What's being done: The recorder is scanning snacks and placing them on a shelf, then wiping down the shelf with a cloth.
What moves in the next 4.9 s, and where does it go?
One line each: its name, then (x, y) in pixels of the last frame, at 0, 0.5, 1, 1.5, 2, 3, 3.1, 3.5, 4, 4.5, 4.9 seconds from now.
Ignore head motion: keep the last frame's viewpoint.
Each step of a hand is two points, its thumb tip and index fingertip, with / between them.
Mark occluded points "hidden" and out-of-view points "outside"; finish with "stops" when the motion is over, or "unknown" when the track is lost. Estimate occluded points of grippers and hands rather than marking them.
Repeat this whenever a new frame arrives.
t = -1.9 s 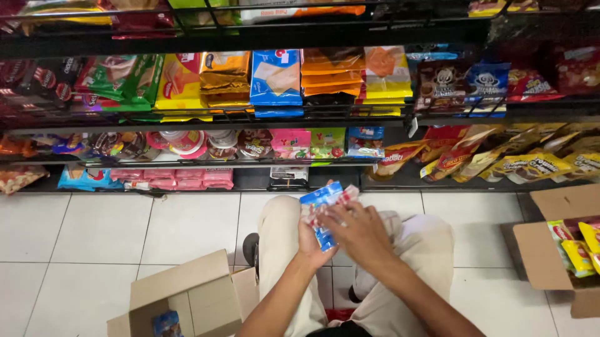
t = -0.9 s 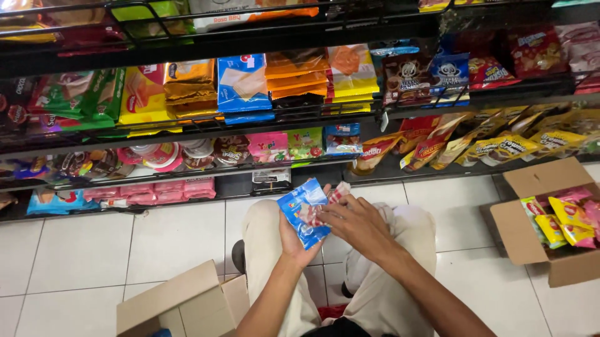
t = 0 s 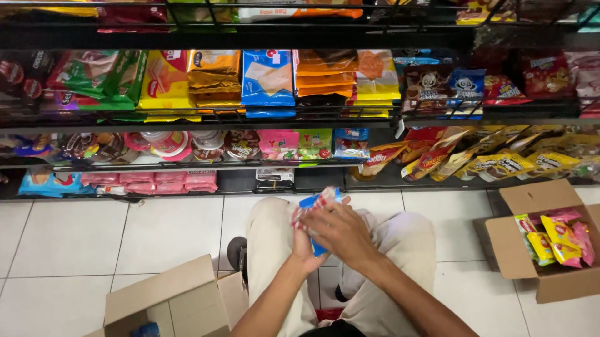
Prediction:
blue Yupi candy packet: (314, 217) (320, 235) (323, 228) (309, 209) (316, 207) (308, 205) (311, 203) (317, 194) (317, 186) stops
red and white checked cloth: (317, 206) (315, 197) (327, 190) (310, 227) (314, 223) (418, 221) (404, 228) (412, 225) stops
black barcode scanner: hidden hidden hidden hidden hidden hidden hidden hidden outside (385, 323) (341, 242)
left hand: (302, 205)/(334, 198) (304, 208)/(332, 202) (308, 211)/(326, 210) (292, 200)/(317, 186) (295, 198)/(326, 189) (277, 189)/(315, 179) (280, 187)/(319, 178) (287, 174)/(328, 170) (289, 168)/(327, 162) (284, 169)/(327, 164) (284, 170)/(326, 165)
right hand: (315, 237)/(304, 221) (322, 225)/(313, 206) (331, 216)/(324, 194) (327, 252)/(312, 239) (326, 250)/(313, 236) (407, 244)/(419, 228) (390, 258)/(399, 239) outside/(413, 331) outside outside/(406, 321) (335, 266)/(338, 261)

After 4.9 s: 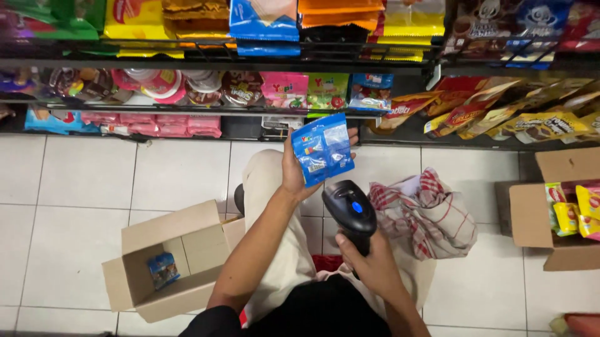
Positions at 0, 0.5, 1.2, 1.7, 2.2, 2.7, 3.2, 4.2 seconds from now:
blue Yupi candy packet: (322, 150) (316, 153) (359, 88) (361, 81) (365, 88) (369, 90) (370, 97) (369, 95)
black barcode scanner: (351, 212) (428, 219) (431, 205) (435, 203) (432, 205) (436, 212) stops
left hand: (288, 126)/(341, 120) (305, 139)/(327, 135) (348, 83)/(345, 65) (346, 72)/(344, 62) (386, 70)/(388, 42) (389, 83)/(387, 61) (387, 89)/(391, 71) (375, 100)/(393, 87)
right hand: (340, 238)/(344, 232) (408, 244)/(411, 238) (412, 223)/(433, 215) (414, 221)/(436, 212) (413, 221)/(434, 214) (416, 228)/(438, 222) (416, 226)/(439, 221) (418, 223)/(439, 218)

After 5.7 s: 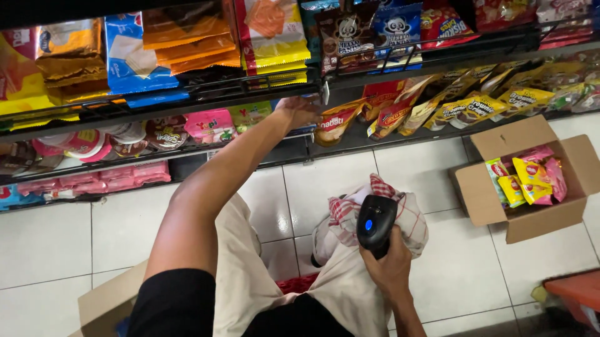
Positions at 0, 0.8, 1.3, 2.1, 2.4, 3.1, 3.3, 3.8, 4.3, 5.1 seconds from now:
blue Yupi candy packet: (124, 329) (124, 329) (124, 329) (124, 329) (124, 329) (128, 314) (127, 310) (127, 318) (139, 310) (171, 295)
red and white checked cloth: (373, 212) (373, 212) (373, 212) (373, 212) (373, 212) (365, 228) (368, 235) (363, 235) (362, 231) (371, 230)
black barcode scanner: (376, 223) (374, 224) (354, 296) outside stops
open, nearly empty cardboard box: (111, 304) (111, 304) (111, 304) (127, 336) (132, 323) (127, 316) stops
left hand: (320, 124)/(322, 111) (292, 92)/(295, 82) (238, 174)/(234, 150) (217, 295)/(215, 300) (206, 294)/(209, 297) (140, 314)/(126, 318) (140, 308)/(123, 313) (187, 290)/(159, 301) (167, 292)/(156, 280) (167, 302)/(160, 297)
right hand: (362, 241)/(381, 233) (362, 243)/(381, 232) (376, 318)/(376, 282) outside/(379, 298) (361, 282)/(366, 236) (373, 263)/(378, 226) (371, 265)/(380, 229) (369, 265)/(376, 232) (366, 255)/(373, 226) (372, 255)/(377, 226)

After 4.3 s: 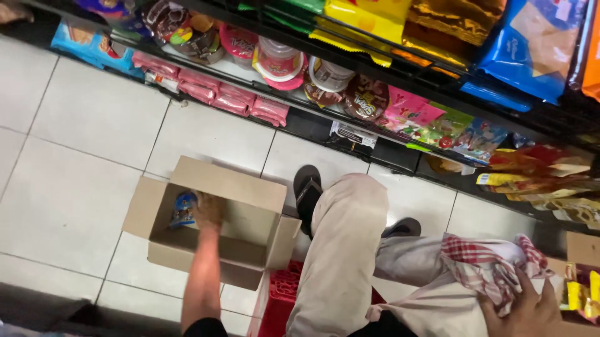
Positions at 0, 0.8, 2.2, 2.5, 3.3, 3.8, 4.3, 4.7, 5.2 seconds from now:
blue Yupi candy packet: (184, 210) (218, 211) (485, 216) (494, 203) (503, 208) (501, 203) (507, 209) (486, 214) (473, 219)
red and white checked cloth: (489, 270) (515, 278) (496, 220) (489, 221) (500, 226) (506, 227) (517, 234) (522, 235) (515, 242)
left hand: (217, 207)/(211, 190) (216, 217)/(209, 208) (455, 211)/(464, 192) (453, 194)/(464, 185) (458, 201)/(475, 201) (467, 200)/(480, 195) (473, 209)/(483, 196) (465, 207)/(473, 198) (457, 204)/(457, 190)
right hand: (484, 293)/(523, 277) (505, 301)/(541, 284) (472, 225)/(498, 212) (451, 238)/(466, 221) (465, 239)/(490, 220) (458, 242)/(478, 227) (474, 242)/(499, 227) (483, 241)/(504, 224) (476, 233)/(481, 223)

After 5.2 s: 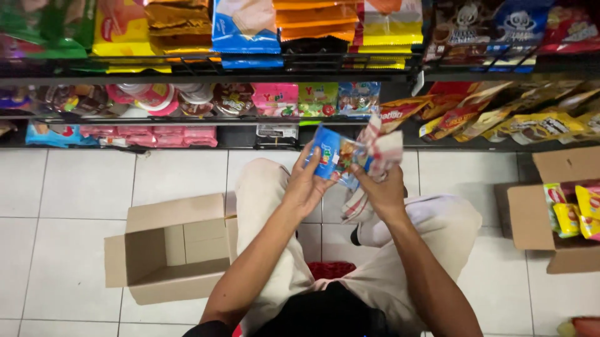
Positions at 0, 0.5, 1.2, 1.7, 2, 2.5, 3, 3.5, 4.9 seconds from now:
blue Yupi candy packet: (335, 157) (331, 164) (340, 176) (334, 154) (321, 145) (337, 125) (340, 126) (348, 131) (363, 87)
red and white checked cloth: (377, 161) (338, 168) (327, 170) (340, 167) (370, 193) (434, 210) stops
black barcode scanner: (380, 316) (380, 316) (380, 316) (380, 316) (380, 316) (380, 316) (401, 321) (364, 211) (486, 206)
left hand: (317, 150)/(324, 139) (300, 148)/(339, 139) (330, 162)/(342, 160) (317, 143)/(345, 132) (292, 139)/(321, 138) (321, 121)/(335, 118) (311, 123)/(346, 114) (326, 144)/(350, 123) (350, 84)/(342, 77)
right hand: (356, 168)/(361, 158) (350, 182)/(336, 165) (335, 191)/(333, 175) (345, 188)/(343, 175) (381, 212)/(373, 183) (454, 281)/(473, 249) outside/(428, 319) (395, 254)/(392, 246) (464, 234)/(474, 219)

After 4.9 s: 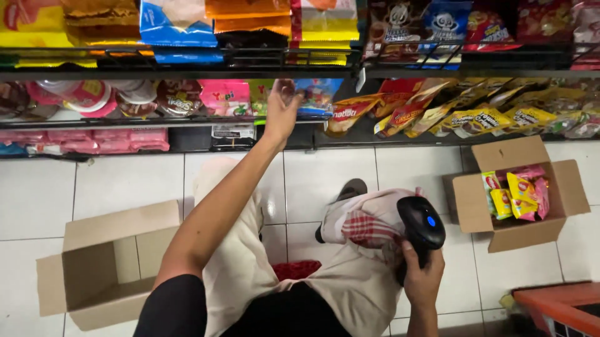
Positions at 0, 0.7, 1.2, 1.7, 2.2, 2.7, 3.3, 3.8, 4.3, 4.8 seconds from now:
left hand: (305, 93)/(297, 84) (301, 97)/(301, 87) (300, 101)/(298, 92) (296, 101)/(291, 82) (299, 96)/(287, 73) (306, 101)/(325, 77) (305, 112)/(317, 80) (306, 110)/(318, 79) (307, 109)/(326, 87) (307, 102)/(329, 101)

